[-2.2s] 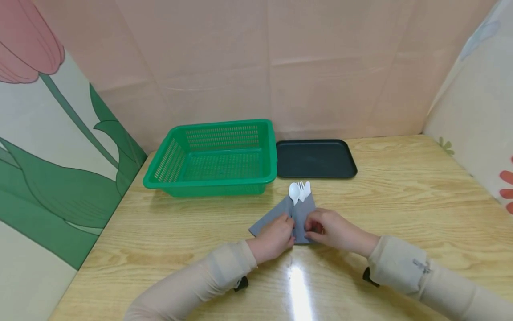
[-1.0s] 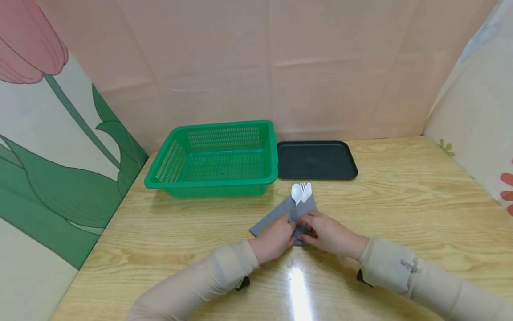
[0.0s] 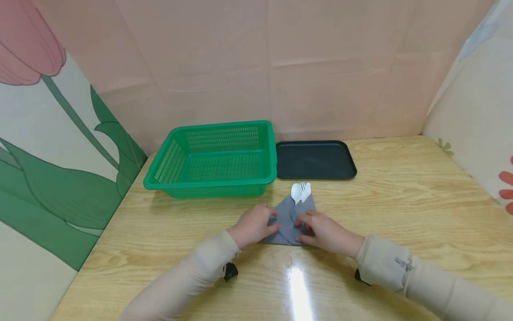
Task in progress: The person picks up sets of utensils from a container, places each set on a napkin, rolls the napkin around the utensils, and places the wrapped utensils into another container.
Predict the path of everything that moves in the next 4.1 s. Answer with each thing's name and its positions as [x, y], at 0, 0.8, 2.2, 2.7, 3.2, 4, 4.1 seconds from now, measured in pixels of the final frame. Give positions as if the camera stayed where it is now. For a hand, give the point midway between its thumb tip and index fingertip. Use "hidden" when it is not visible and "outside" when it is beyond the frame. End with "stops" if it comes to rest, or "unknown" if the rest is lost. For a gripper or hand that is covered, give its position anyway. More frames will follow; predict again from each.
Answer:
gray cloth napkin: [289, 222] [287, 223] [288, 222] [292, 221] [299, 220] [305, 221] [306, 221]
left hand: [288, 223] [264, 229] [270, 223] [280, 217] [295, 215] [311, 217] [313, 217]
right hand: [307, 234] [307, 235] [307, 234] [308, 232] [309, 231] [312, 225] [312, 224]

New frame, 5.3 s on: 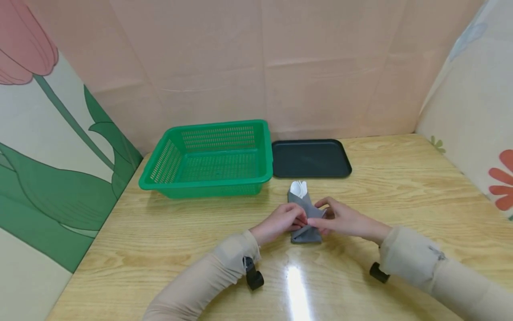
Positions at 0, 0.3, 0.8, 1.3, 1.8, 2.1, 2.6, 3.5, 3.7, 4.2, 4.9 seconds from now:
left hand: [315, 215] [316, 219] [320, 225] [319, 224] [318, 224] [319, 224] [319, 224] [319, 224] [318, 224] [305, 215] [310, 222]
right hand: [322, 213] [326, 207] [330, 218] [332, 224] [333, 226] [333, 228] [335, 223] [318, 230] stops

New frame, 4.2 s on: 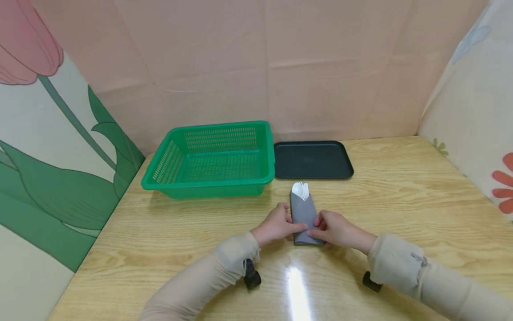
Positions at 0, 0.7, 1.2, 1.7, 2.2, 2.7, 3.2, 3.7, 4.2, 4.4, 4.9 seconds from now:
gray cloth napkin: [305, 218] [303, 217] [300, 210] [298, 201] [296, 197] [297, 198] [298, 199] [297, 197] [297, 196] [297, 196] [292, 192]
white plastic utensil set: [301, 191] [297, 186] [295, 177] [290, 167] [285, 164] [288, 165] [291, 164] [290, 162] [289, 160] [289, 160] [283, 155]
left hand: [307, 216] [312, 223] [316, 209] [312, 199] [309, 194] [310, 196] [311, 195] [313, 198] [312, 200] unknown
right hand: [322, 232] [322, 233] [321, 227] [320, 218] [322, 211] [320, 211] stops

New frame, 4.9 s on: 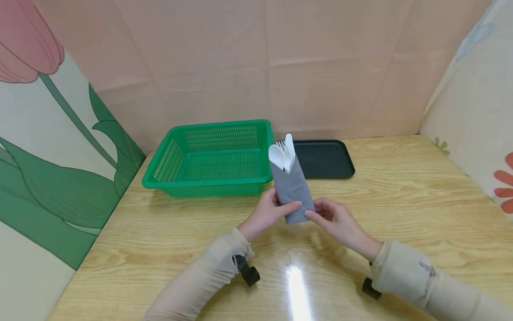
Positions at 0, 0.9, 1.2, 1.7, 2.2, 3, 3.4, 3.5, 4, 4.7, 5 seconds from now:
gray cloth napkin: [293, 191] [292, 188] [293, 189] [294, 190] [294, 191] [282, 181] [279, 179] [277, 179] [265, 169] [237, 136] [235, 128]
white plastic utensil set: [283, 154] [285, 151] [287, 151] [289, 153] [290, 154] [276, 143] [272, 142] [271, 141] [258, 131] [229, 98] [228, 91]
left hand: [309, 195] [307, 196] [306, 198] [307, 198] [308, 198] [295, 188] [291, 187] [290, 186] [278, 176] [251, 143] [249, 135]
right hand: [316, 209] [319, 208] [318, 209] [317, 200] [318, 193] [300, 172] [292, 166] [291, 165] [285, 164] [281, 163] [281, 163]

